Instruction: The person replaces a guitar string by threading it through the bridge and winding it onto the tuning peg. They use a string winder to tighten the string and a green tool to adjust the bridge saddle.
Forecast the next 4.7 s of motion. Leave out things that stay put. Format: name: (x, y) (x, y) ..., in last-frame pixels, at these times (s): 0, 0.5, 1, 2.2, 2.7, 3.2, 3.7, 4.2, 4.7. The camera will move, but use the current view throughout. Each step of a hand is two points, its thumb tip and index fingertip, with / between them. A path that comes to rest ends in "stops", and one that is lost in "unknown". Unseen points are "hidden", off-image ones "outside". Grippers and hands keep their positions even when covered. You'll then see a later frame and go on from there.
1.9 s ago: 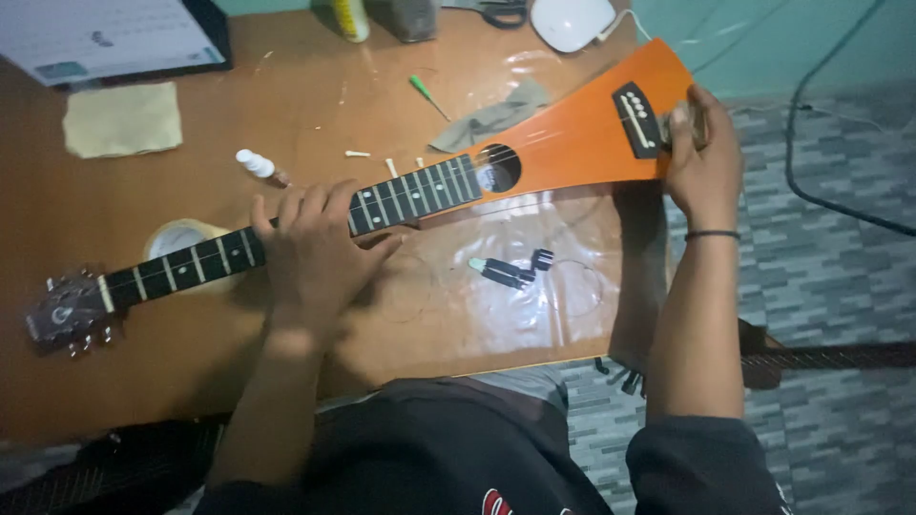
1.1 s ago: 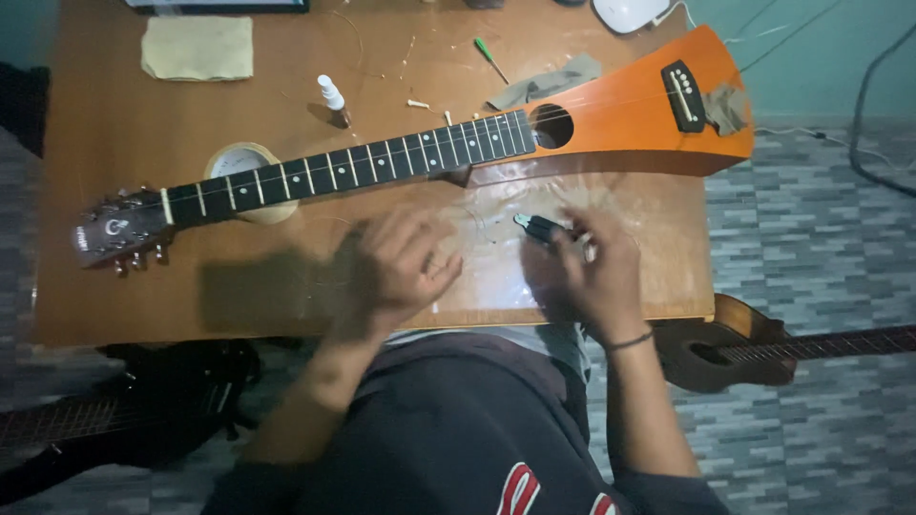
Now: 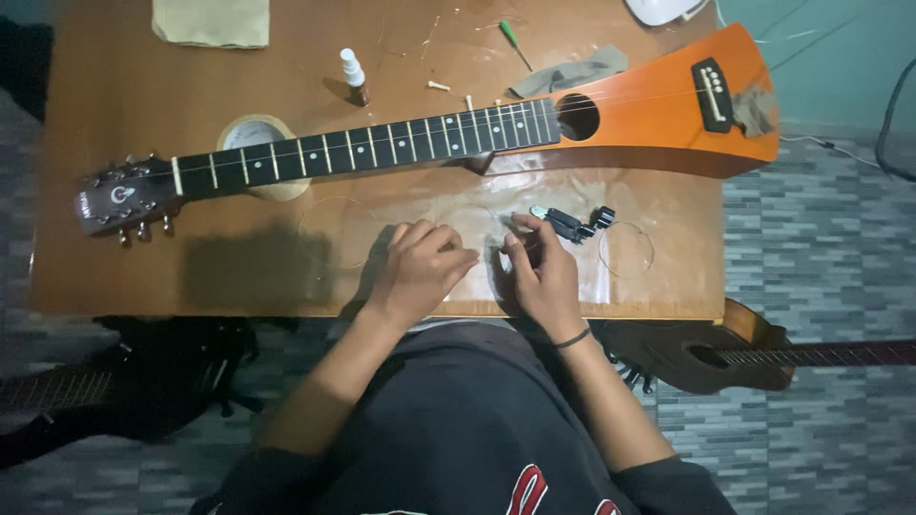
thin guitar string with a bent end: (487, 237) (486, 258) (492, 268) (489, 240) (494, 239) (508, 248) (520, 241) (522, 246) (534, 257)
left hand: (471, 260)/(472, 258) (473, 273)/(471, 264) (427, 223)/(430, 217) (473, 246)/(451, 271) (467, 232)/(483, 217) (455, 221)/(459, 252) (460, 233)/(471, 243) (488, 246)/(487, 244) (517, 279)/(504, 274)
right hand: (511, 238)/(514, 219) (494, 249)/(498, 234) (515, 250)/(522, 235) (517, 279)/(518, 246) (515, 267)/(510, 246) (539, 246)/(538, 233) (559, 233)/(562, 216) (513, 248)/(512, 232) (515, 248)/(517, 230)

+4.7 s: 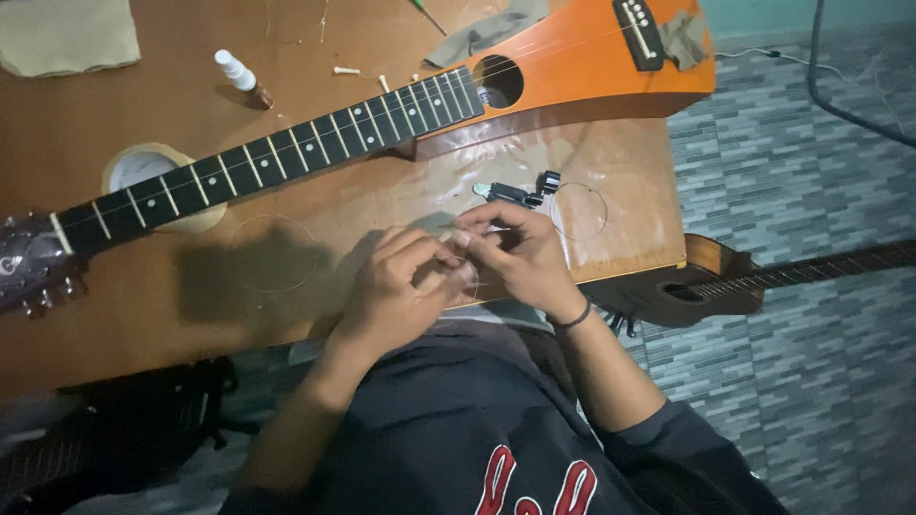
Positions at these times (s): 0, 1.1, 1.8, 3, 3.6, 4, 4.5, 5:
thin guitar string with a bent end: (458, 265) (475, 254) (469, 232) (459, 251) (439, 251) (449, 254) (467, 254) (436, 247)
left hand: (466, 273)/(452, 269) (445, 247)/(446, 265) (397, 223)/(414, 235) (448, 247)/(455, 261) (416, 230)/(434, 222) (436, 243)/(453, 216) (421, 248)/(423, 266) (401, 221)/(413, 248)
right hand: (461, 238)/(458, 219) (509, 223)/(512, 214) (554, 192)/(546, 194) (452, 245)/(456, 242) (455, 265)/(446, 252) (445, 238)/(445, 249) (506, 205)/(509, 200) (463, 247)/(464, 231)

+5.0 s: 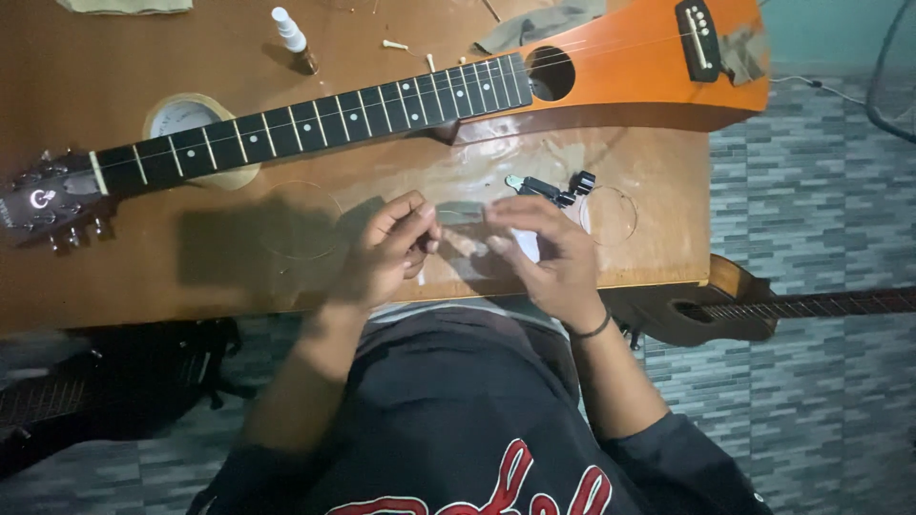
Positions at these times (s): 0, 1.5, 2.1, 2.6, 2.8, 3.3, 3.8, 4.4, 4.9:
thin guitar string with a bent end: (461, 235) (373, 174) (149, 191) (185, 189) (233, 171) (313, 173) (456, 175) (547, 160) (534, 186)
coiled guitar string: (301, 222) (301, 222) (301, 222) (374, 223) (419, 242) (518, 241) (556, 229) (606, 208) (620, 205)
coiled guitar string: (608, 216) (522, 247) (466, 238) (477, 237) (508, 255) (559, 238) (609, 221) (640, 193) (639, 173)
black string winder: (550, 190) (550, 190) (550, 190) (550, 190) (550, 190) (550, 190) (550, 177) stops
left hand: (428, 205)/(437, 233) (375, 197)/(406, 211) (162, 232)/(217, 226) (204, 208)/(247, 212) (247, 205)/(286, 204) (311, 200)/(348, 209) (464, 197)/(482, 209) (539, 167)/(553, 180) (522, 184)/(537, 201)
right hand: (489, 237)/(493, 222) (557, 222)/(575, 221) (378, 234)/(373, 210) (403, 260)/(406, 251) (436, 279)/(447, 268) (544, 267)/(551, 262) (605, 214)/(609, 215) (601, 225)/(595, 196) (654, 204)/(663, 189)

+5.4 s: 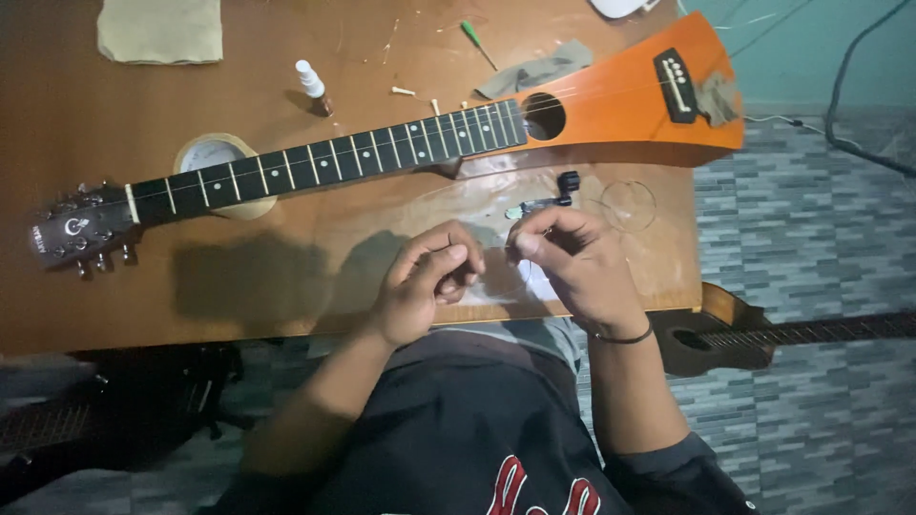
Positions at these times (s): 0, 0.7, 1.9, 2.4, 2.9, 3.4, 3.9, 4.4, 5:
thin guitar string with a bent end: (492, 249) (495, 249) (494, 248) (502, 245) (495, 270) (497, 271) (491, 279) (485, 268) (481, 267)
left hand: (463, 244)/(482, 265) (485, 244)/(494, 255) (484, 240)/(487, 253) (471, 232)/(477, 235) (475, 257)/(478, 233) (486, 276)/(491, 259) (474, 273)/(475, 293) (471, 262)/(475, 266) (461, 269)/(466, 264)
right hand: (513, 237)/(513, 238) (510, 247)/(508, 229) (512, 242)/(506, 247) (541, 225)/(534, 229) (530, 253)/(555, 249) (523, 251)/(542, 250) (523, 248)/(542, 247) (515, 247)/(535, 245) (511, 242)/(528, 240)

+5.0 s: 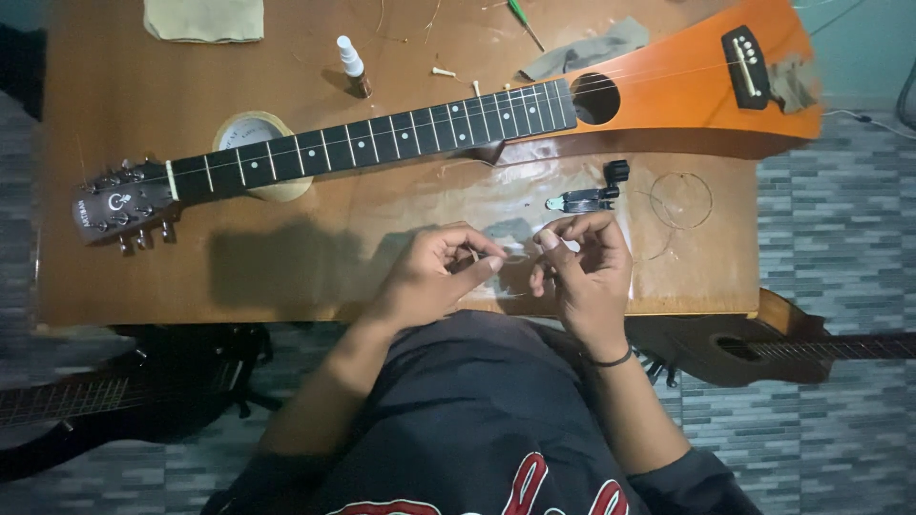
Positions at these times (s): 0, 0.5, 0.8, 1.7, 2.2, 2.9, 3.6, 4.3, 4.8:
left hand: (494, 261)/(499, 256) (502, 272)/(493, 262) (479, 234)/(493, 255) (482, 267)/(512, 265) (497, 279)/(510, 289) (488, 265)/(495, 291) (475, 240)/(505, 241) (484, 247)/(502, 262) (475, 253)/(495, 230)

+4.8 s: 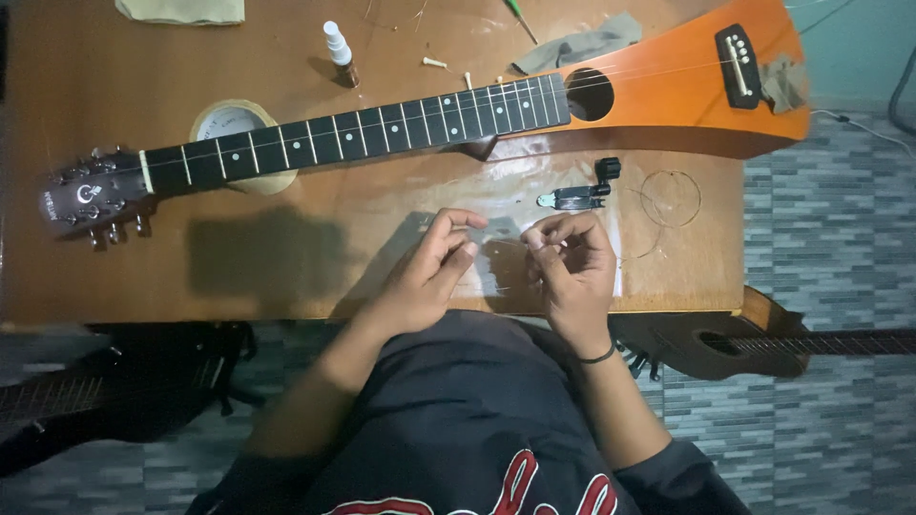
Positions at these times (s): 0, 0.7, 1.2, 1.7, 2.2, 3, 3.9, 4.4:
thin guitar string with a bent end: (501, 245) (504, 256) (507, 251) (505, 248) (510, 249) (504, 260) (507, 264) (511, 253)
left hand: (466, 249)/(486, 227) (480, 258)/(497, 276) (473, 251)/(497, 257) (459, 228)/(492, 228) (481, 261)/(492, 253) (482, 289)/(463, 284) (468, 246)/(498, 251) (437, 221)/(463, 240)
right hand: (534, 234)/(554, 241) (535, 232)/(551, 236) (537, 231)/(556, 238) (546, 228)/(565, 235) (548, 228)/(568, 235) (540, 227)/(559, 234) (544, 224)/(565, 229) (549, 216)/(571, 219)

